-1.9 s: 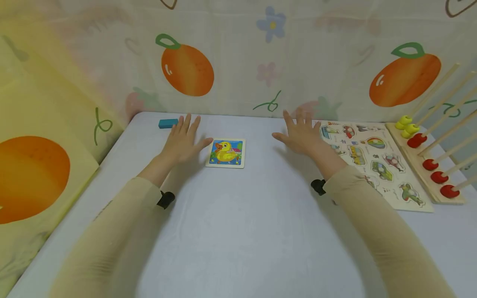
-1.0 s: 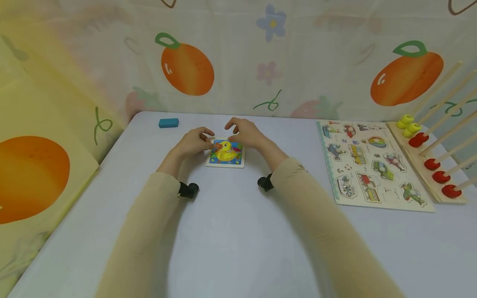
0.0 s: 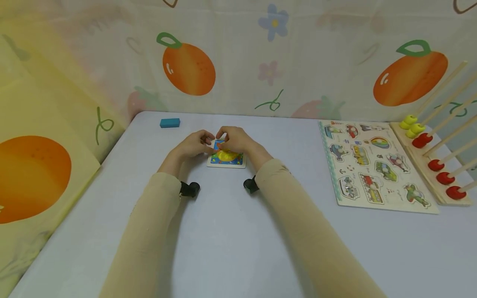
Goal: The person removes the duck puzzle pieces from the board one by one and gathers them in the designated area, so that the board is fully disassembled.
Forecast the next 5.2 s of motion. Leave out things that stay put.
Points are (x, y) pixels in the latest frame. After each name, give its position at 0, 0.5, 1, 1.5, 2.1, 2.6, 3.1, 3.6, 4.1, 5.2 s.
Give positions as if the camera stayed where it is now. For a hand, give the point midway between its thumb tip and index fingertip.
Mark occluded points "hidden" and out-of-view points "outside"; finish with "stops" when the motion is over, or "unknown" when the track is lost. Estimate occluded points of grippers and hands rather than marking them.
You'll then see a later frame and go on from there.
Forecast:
blue puzzle piece with orange duck beak: (218, 145) (218, 145) (218, 145) (218, 144) (219, 142) (218, 142) (220, 142) (226, 133) (247, 130) (267, 130)
right hand: (214, 142) (212, 143) (213, 143) (213, 142) (214, 141) (216, 140) (218, 139) (225, 130) (245, 127) (264, 130)

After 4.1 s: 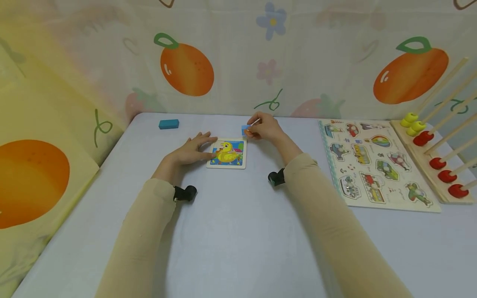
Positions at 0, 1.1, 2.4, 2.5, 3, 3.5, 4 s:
blue puzzle piece with orange duck beak: (246, 130) (266, 130) (266, 132) (266, 132) (265, 133) hidden hidden
right hand: (244, 127) (264, 130) (265, 131) (265, 131) (262, 128) (248, 126) (233, 132)

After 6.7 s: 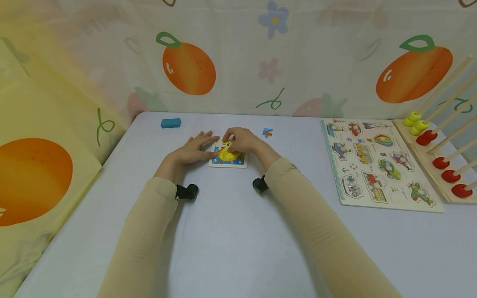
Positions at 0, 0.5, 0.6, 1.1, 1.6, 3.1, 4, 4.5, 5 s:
puzzle piece with yellow duck head: (227, 144) (228, 144) (228, 144) (228, 143) (228, 142) (262, 120) (279, 130) stops
right hand: (222, 146) (222, 145) (222, 146) (223, 144) (225, 140) (259, 119) (277, 128) (279, 131) (280, 132)

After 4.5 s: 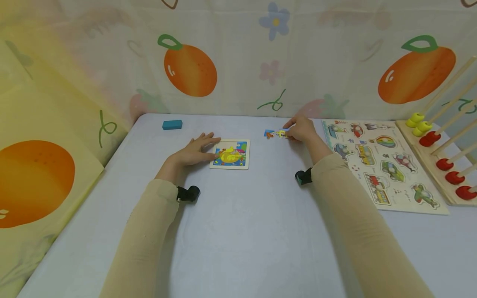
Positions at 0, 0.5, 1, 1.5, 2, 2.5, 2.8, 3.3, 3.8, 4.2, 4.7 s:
right hand: (280, 132) (281, 133) (281, 132) (283, 128) (280, 122) (262, 126) (252, 130) (240, 135) (234, 144) (234, 148) (235, 149)

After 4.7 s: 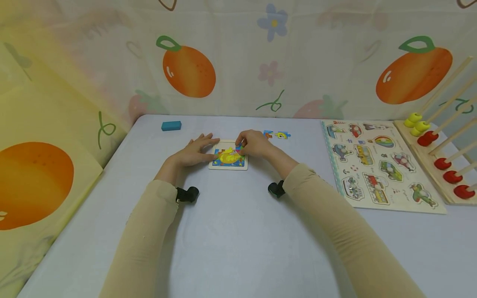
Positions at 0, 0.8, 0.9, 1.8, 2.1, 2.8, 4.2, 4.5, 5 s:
blue and green corner puzzle piece: (239, 148) (240, 148) (240, 148) (240, 148) (240, 145) (240, 144) (271, 124) (286, 125) (296, 131)
right hand: (234, 150) (235, 151) (235, 151) (234, 150) (233, 146) (234, 143) (265, 123) (280, 122) (294, 129)

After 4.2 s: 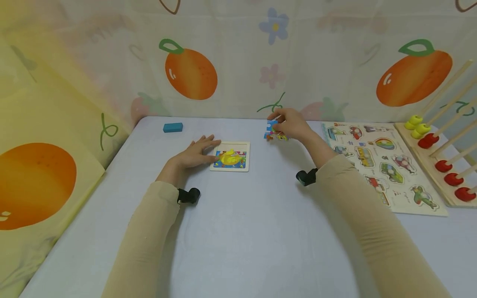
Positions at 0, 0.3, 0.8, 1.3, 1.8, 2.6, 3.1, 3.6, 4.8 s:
blue and green corner puzzle piece: (272, 126) (287, 127) (297, 133) (298, 137) stops
right hand: (266, 124) (281, 124) (295, 131) (294, 137) (295, 136) (297, 133) (295, 129) (280, 128) (229, 142)

